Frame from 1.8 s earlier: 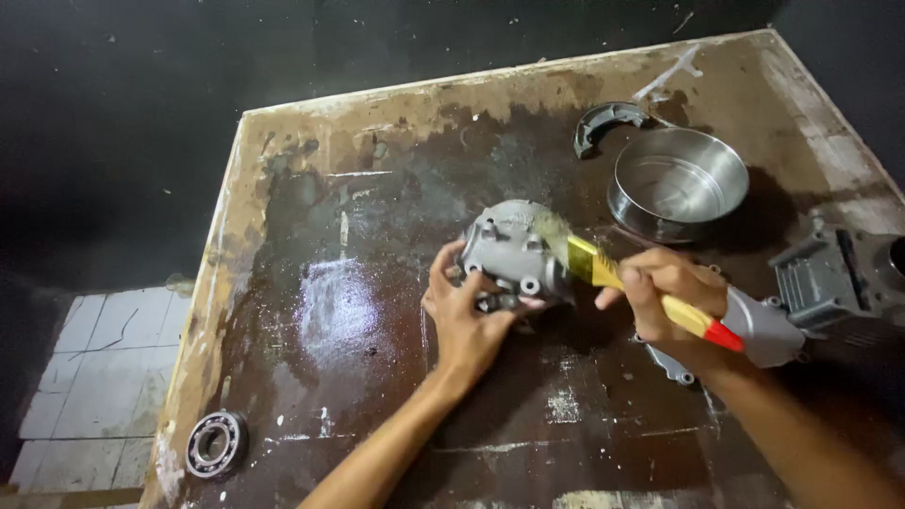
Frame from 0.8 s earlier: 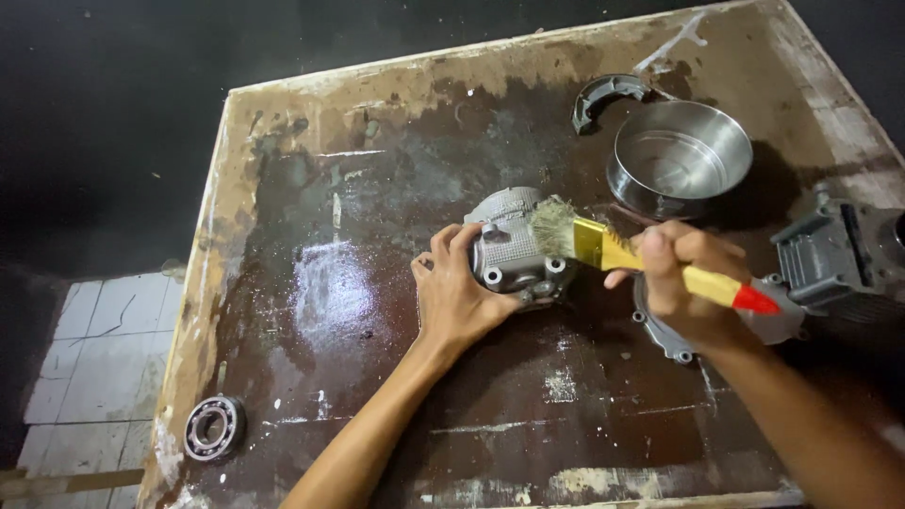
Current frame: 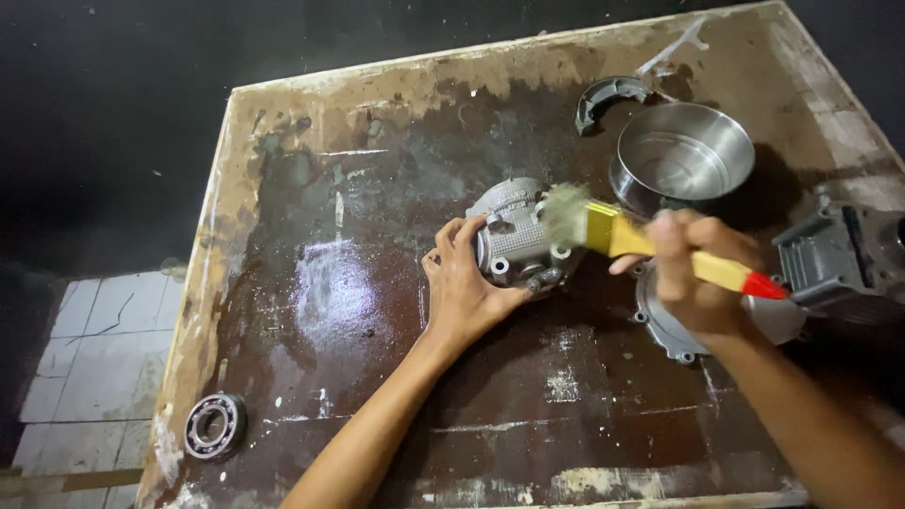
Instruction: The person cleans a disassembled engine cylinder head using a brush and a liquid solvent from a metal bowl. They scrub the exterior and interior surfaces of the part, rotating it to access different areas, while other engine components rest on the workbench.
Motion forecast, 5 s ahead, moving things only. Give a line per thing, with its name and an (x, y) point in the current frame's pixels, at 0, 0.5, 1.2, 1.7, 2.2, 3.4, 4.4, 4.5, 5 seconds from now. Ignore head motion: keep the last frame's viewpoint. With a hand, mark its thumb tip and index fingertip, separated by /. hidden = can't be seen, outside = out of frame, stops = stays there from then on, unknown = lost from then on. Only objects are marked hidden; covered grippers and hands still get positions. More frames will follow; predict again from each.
yellow paintbrush with red tip: (658, 247) (669, 228) (730, 134) (670, 178) (586, 274) (596, 268) (627, 245) (628, 239) (633, 246)
right hand: (661, 222)/(667, 247) (675, 207)/(679, 234) (741, 90)/(752, 123) (682, 128)/(688, 166) (605, 257)/(620, 276) (581, 259)/(585, 273) (609, 241)/(613, 263) (630, 212)/(636, 233) (618, 233)/(624, 248)

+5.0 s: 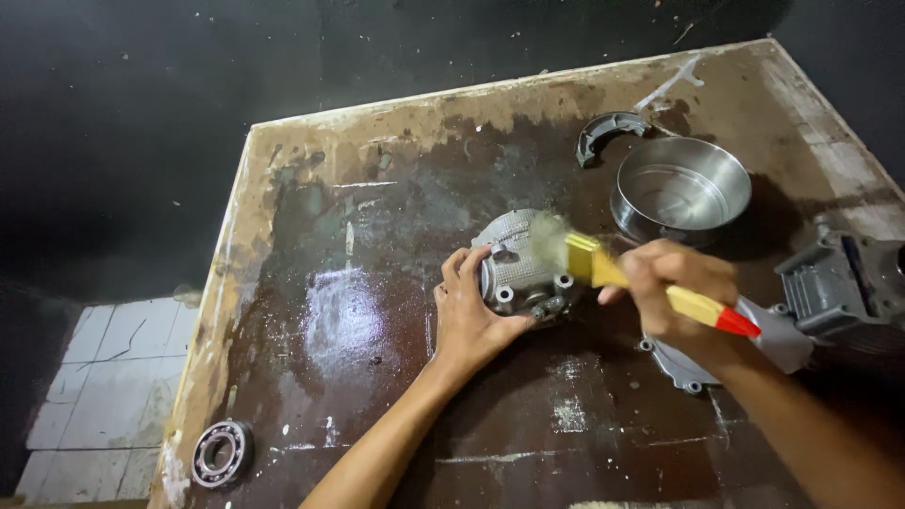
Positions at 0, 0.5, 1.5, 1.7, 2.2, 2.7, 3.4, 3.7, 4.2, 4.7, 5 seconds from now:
yellow paintbrush with red tip: (636, 281) (628, 281) (600, 300) (612, 287) (630, 281) (633, 283) (627, 286) (626, 281) (657, 258) (727, 187) (717, 183)
right hand: (622, 269)/(628, 283) (617, 259)/(629, 277) (593, 291)/(595, 300) (603, 274)/(606, 281) (623, 260)/(628, 279) (614, 272)/(625, 289) (607, 280)/(614, 296) (604, 274)/(606, 284) (640, 234)/(644, 252) (722, 150)/(740, 169) (710, 156)/(718, 178)

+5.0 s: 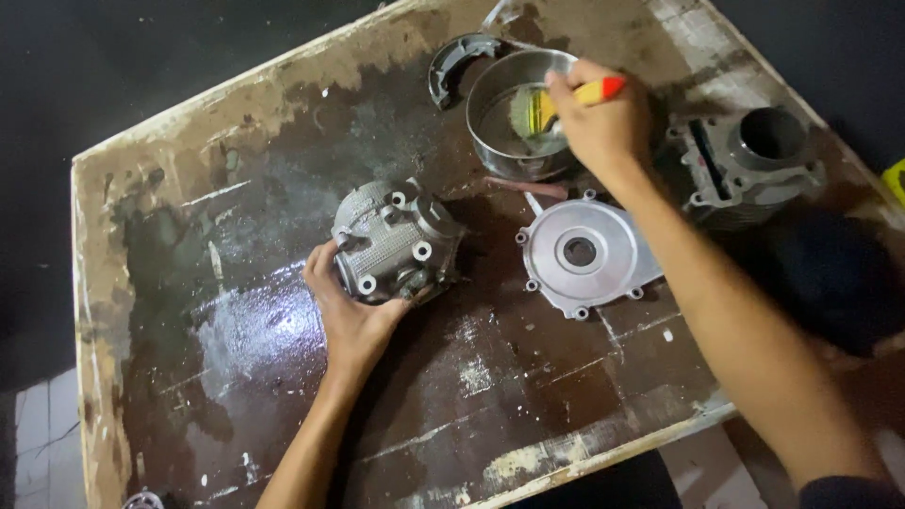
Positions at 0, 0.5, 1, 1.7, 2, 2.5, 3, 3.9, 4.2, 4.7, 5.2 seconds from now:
yellow paintbrush with red tip: (566, 102) (478, 257) (494, 257) (495, 238) (491, 232) (504, 244) (469, 286) (478, 267) (471, 282) (477, 282) (490, 272)
left hand: (401, 299)/(337, 243) (408, 299)/(337, 242) (405, 298)/(336, 239) (408, 297)/(336, 239) (412, 297)/(335, 240) (411, 294)/(336, 238) (412, 293)/(341, 235) (412, 293)/(338, 237) (412, 293)/(339, 239) (418, 296)/(343, 239) (423, 307)/(347, 246)
right hand: (551, 74)/(565, 96) (456, 252)/(463, 255) (472, 260)/(479, 266) (479, 217)/(495, 228) (476, 216)/(492, 226) (489, 235)/(497, 239) (454, 284)/(463, 286) (456, 271)/(461, 277) (453, 285)/(457, 289) (468, 268)/(471, 270) (472, 260)/(476, 264)

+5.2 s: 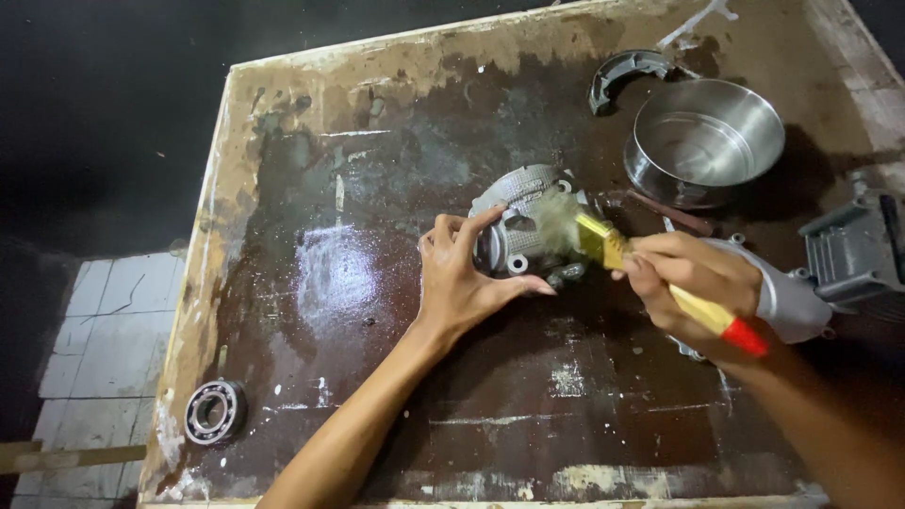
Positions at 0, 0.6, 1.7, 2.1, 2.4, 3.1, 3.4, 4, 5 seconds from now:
gray metal cylinder head: (530, 226) (538, 221) (543, 233) (539, 233) (547, 235) (548, 236) (533, 224) (530, 222) (510, 231)
yellow paintbrush with red tip: (649, 276) (659, 261) (642, 277) (665, 266) (680, 247) (650, 187) (609, 162) (602, 161) (454, 121)
left hand: (546, 293)/(496, 210) (548, 284)/(503, 205) (548, 287)/(518, 227) (544, 288)/(505, 218) (575, 288)/(519, 216) (567, 280)/(520, 204) (561, 258)/(520, 185) (524, 219)/(500, 207) (467, 215)/(463, 184)
right hand: (632, 258)/(635, 264) (638, 270)/(632, 264) (626, 271)/(636, 274) (647, 242)/(660, 263) (676, 217)/(687, 239) (681, 176)/(664, 169) (657, 144)/(626, 114) (668, 145)/(631, 122) (431, 67)/(435, 81)

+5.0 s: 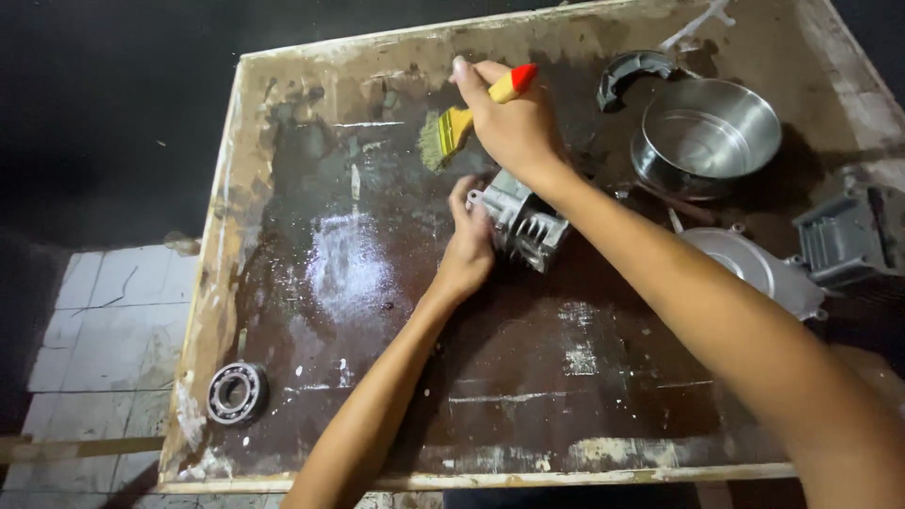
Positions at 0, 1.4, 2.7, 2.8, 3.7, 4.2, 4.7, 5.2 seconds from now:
gray metal cylinder head: (520, 222) (534, 215) (554, 216) (552, 216) (549, 203) (550, 204) (547, 203) (545, 222)
yellow paintbrush with red tip: (474, 113) (716, 137) (674, 208) (677, 227) (659, 282) (688, 293) (715, 255) (712, 248)
left hand: (480, 205)/(474, 177) (527, 265)/(477, 240) (553, 287)/(507, 198) (555, 286)/(504, 193) (564, 264)/(517, 177) (563, 267)/(519, 180) (556, 264)/(516, 177) (522, 270)/(515, 174)
right hand: (456, 60)/(455, 75) (713, 99)/(729, 124) (670, 184)/(666, 207) (670, 207)/(663, 215) (668, 258)/(683, 281) (689, 286)/(695, 292) (699, 273)/(706, 274) (714, 229)/(726, 252)

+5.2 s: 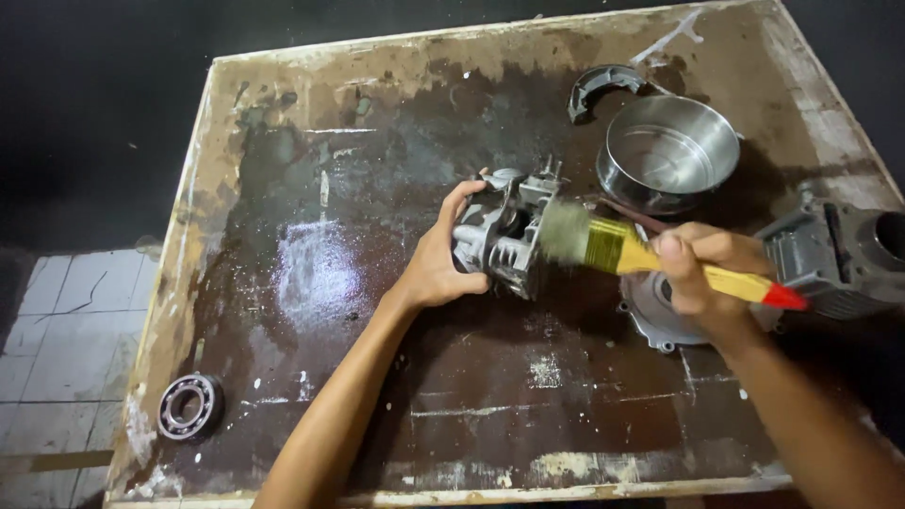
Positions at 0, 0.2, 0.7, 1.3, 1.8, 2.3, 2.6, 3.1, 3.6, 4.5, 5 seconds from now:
gray metal cylinder head: (506, 232) (506, 235) (502, 243) (505, 245) (501, 248) (508, 240) (496, 211) stops
yellow paintbrush with red tip: (665, 262) (649, 297) (645, 285) (634, 310) (586, 358) (609, 305) (604, 287) (583, 322) (625, 267) (607, 274) (577, 316)
left hand: (482, 281)/(477, 184) (482, 283)/(477, 182) (458, 275)/(467, 178) (452, 280)/(473, 181) (444, 278)/(468, 187) (461, 268)/(467, 189) (457, 245)/(453, 171) (485, 256)/(466, 190) (502, 250)/(468, 186) (468, 238)/(464, 195) (473, 225)/(466, 196)
right hand: (666, 243)/(678, 265) (649, 267)/(661, 288) (636, 280)/(648, 282) (616, 318)/(631, 329) (591, 354)/(613, 357) (595, 291)/(615, 304) (597, 293)/(599, 291) (589, 305)/(580, 306) (606, 303)/(600, 309) (584, 286)/(582, 283) (585, 304)/(578, 296)

